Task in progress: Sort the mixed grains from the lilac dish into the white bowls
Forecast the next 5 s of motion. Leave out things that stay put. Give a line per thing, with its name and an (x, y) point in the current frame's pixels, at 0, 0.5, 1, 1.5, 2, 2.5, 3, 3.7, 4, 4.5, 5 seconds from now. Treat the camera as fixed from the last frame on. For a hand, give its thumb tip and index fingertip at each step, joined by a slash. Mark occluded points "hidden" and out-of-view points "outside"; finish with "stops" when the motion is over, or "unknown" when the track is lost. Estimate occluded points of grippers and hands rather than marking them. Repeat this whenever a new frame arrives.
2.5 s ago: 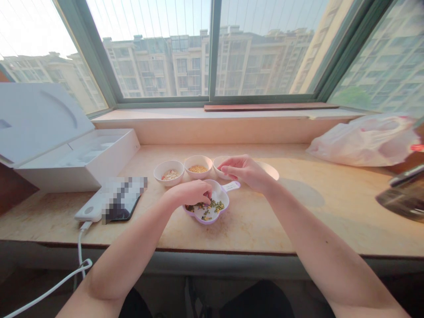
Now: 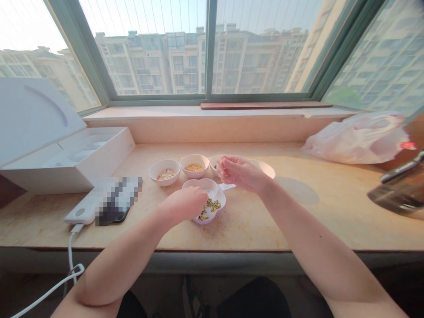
right hand: (222, 161)/(225, 172) (220, 163)/(224, 174) (223, 158)/(226, 173) (246, 167)/(253, 171) (230, 164)/(228, 166) (186, 209)/(189, 204) (196, 186)/(195, 192) (210, 183)/(207, 191) (210, 189)/(209, 197) (212, 186)/(209, 192) (211, 193)/(213, 199)

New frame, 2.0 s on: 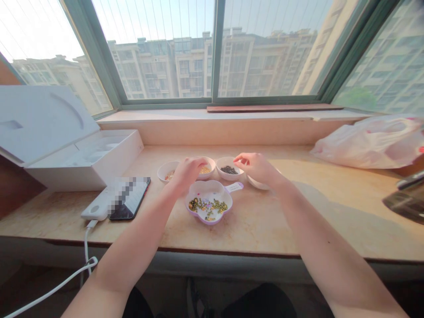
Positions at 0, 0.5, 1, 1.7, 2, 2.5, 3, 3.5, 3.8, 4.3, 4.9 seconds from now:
lilac flower-shaped dish with handle: (209, 203) (209, 203) (209, 203) (210, 203) (210, 204) (210, 205) (211, 204) (210, 208) (209, 214) (209, 215) (207, 212)
left hand: (202, 166)/(207, 167) (202, 165)/(205, 168) (204, 166)/(205, 173) (195, 183)/(193, 187) (195, 185)/(194, 191) (194, 184)/(193, 191) (195, 189)/(192, 194) (216, 217)/(206, 210) (217, 205)/(209, 207) (208, 205)/(203, 212) (203, 185)/(200, 192)
right hand: (236, 166)/(235, 168) (193, 210)/(195, 205) (203, 188)/(201, 193) (216, 185)/(213, 192) (216, 190)/(215, 199) (218, 188)/(215, 194) (217, 195)/(219, 201) (217, 189)/(215, 195) (217, 190)/(217, 197) (215, 189)/(212, 194) (205, 205)/(208, 200)

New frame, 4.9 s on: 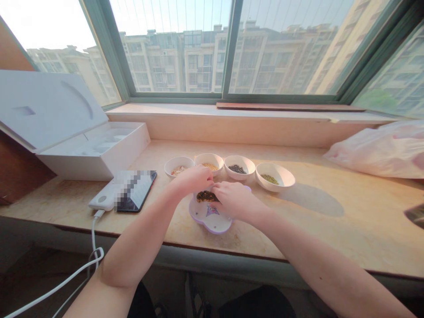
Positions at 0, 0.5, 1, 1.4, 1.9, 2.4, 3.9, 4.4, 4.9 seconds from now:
left hand: (210, 182)/(206, 190) (209, 182)/(207, 190) (210, 179)/(203, 186) (211, 179)/(205, 186) (217, 197)/(219, 203) (215, 198)/(220, 205) (221, 191)/(223, 195) (216, 198)/(221, 204) (213, 194)/(224, 201)
right hand: (211, 204)/(213, 198) (216, 194)/(216, 200) (222, 192)/(213, 193) (221, 190)/(216, 192) (253, 162)/(255, 158) (263, 162)/(259, 159) (237, 165)/(237, 169) (244, 164)/(241, 165) (265, 163)/(262, 165)

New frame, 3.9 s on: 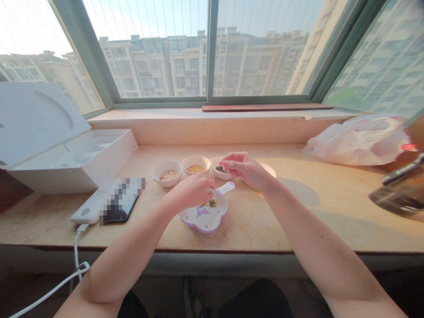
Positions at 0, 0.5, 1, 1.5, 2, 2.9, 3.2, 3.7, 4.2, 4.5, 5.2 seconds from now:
left hand: (209, 192)/(212, 195) (205, 200)/(211, 205) (202, 196)/(214, 201) (213, 183)/(219, 184) (209, 164)/(205, 156) (212, 168)/(211, 163) (209, 186)/(215, 191) (205, 202)/(211, 207) (205, 200)/(210, 206) (206, 187)/(211, 190) (206, 193)/(208, 198)
right hand: (220, 165)/(222, 170) (227, 164)/(226, 165) (249, 162)/(246, 163) (248, 165)/(250, 167) (228, 158)/(229, 163) (211, 169)/(208, 172) (234, 154)/(231, 158) (251, 172)/(249, 172) (246, 169)/(246, 170) (242, 164)/(243, 166) (237, 163)/(239, 166)

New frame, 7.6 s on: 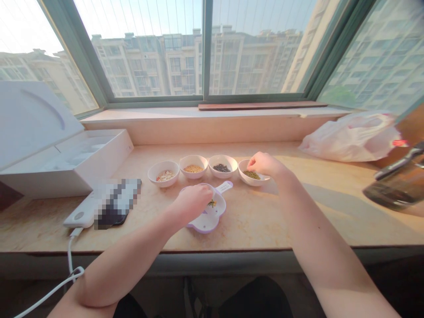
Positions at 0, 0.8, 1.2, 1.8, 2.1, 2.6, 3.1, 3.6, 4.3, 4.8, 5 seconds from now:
left hand: (200, 201)/(207, 205) (208, 192)/(213, 197) (215, 175)/(214, 170) (212, 166)/(210, 165) (204, 196)/(209, 198) (199, 202)/(207, 204) (198, 196)/(207, 200) (210, 181)/(221, 177) (213, 178)/(223, 174) (201, 199)/(209, 202) (201, 205)/(207, 208)
right hand: (250, 172)/(248, 172) (244, 163)/(246, 166) (231, 155)/(231, 160) (208, 171)/(206, 172) (233, 158)/(232, 162) (252, 170)/(250, 171) unknown

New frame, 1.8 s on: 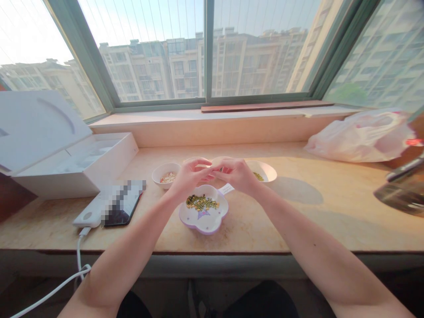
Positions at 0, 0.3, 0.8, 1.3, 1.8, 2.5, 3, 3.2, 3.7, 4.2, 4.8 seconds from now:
left hand: (215, 168)/(213, 166) (207, 198)/(212, 199) (202, 203)/(210, 206) (201, 197)/(210, 202) (212, 182)/(223, 179) (216, 179)/(225, 175) (204, 201)/(212, 203) (204, 206)/(210, 209) (207, 200)/(211, 208) (217, 191)/(221, 194) (217, 172)/(214, 166)
right hand: (210, 173)/(209, 174) (236, 160)/(235, 163) (256, 171)/(254, 173) unknown

